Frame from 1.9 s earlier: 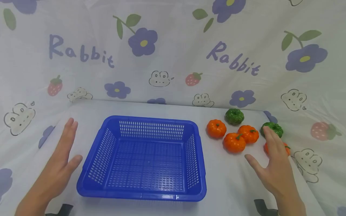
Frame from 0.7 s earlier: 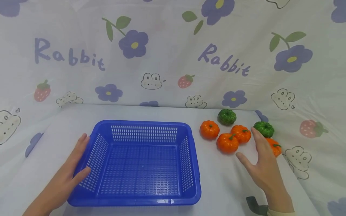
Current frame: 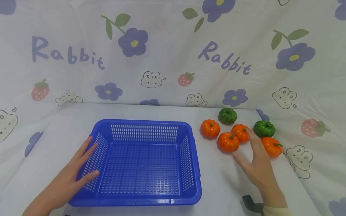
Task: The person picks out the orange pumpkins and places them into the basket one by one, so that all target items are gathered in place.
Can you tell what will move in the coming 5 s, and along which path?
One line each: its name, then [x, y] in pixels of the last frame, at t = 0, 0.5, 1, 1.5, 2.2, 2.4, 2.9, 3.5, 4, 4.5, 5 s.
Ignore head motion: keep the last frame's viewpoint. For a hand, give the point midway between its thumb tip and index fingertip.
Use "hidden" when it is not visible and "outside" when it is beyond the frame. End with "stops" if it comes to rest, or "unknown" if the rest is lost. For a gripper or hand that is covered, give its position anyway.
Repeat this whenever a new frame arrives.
orange pumpkin with long stem: [228, 142] [228, 142] [228, 142] [228, 142] [228, 142] [228, 142] [228, 142] [231, 139] [230, 137] [228, 135] [225, 133]
right hand: [236, 137] [236, 138] [236, 139] [234, 140] [231, 139] [231, 140] [232, 140] [235, 138] [233, 135] [230, 134] [228, 132]

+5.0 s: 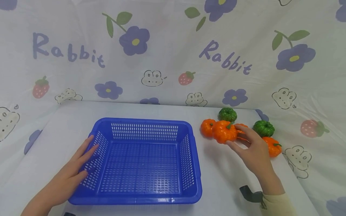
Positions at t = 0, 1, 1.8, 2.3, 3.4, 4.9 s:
orange pumpkin with long stem: [224, 132] [218, 129] [207, 127] [203, 127] [189, 126] [169, 123]
right hand: [227, 132] [223, 129] [214, 126] [210, 126] [198, 125] [179, 122]

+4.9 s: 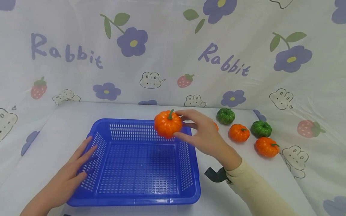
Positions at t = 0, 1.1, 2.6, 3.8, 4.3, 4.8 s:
orange pumpkin with long stem: [168, 124] [152, 126] [124, 128] [116, 135] [116, 141] [117, 145]
right hand: [178, 122] [163, 123] [137, 125] [129, 131] [129, 137] [129, 140]

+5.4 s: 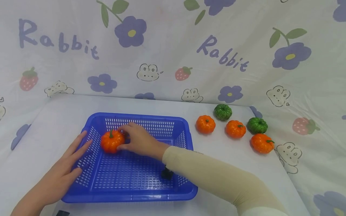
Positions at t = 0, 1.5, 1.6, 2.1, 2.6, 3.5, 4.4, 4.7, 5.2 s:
right hand: [126, 137] [126, 124] [126, 122] [137, 114] [150, 110] [168, 108] [179, 109] [183, 109] [192, 109]

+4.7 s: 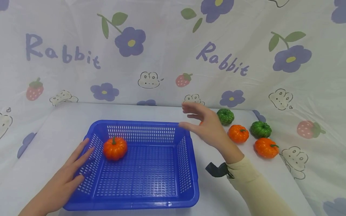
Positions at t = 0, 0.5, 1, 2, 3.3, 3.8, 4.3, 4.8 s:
right hand: [184, 114] [192, 114] [198, 114] [212, 119] [214, 123] stops

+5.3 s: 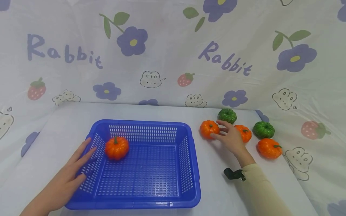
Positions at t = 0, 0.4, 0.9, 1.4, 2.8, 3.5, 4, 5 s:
orange pumpkin with short stem: [210, 130] [210, 130] [210, 129] [211, 128] [214, 123] [214, 121] [214, 120] [212, 118]
right hand: [213, 126] [213, 126] [214, 126] [214, 125] [217, 121] [218, 119] stops

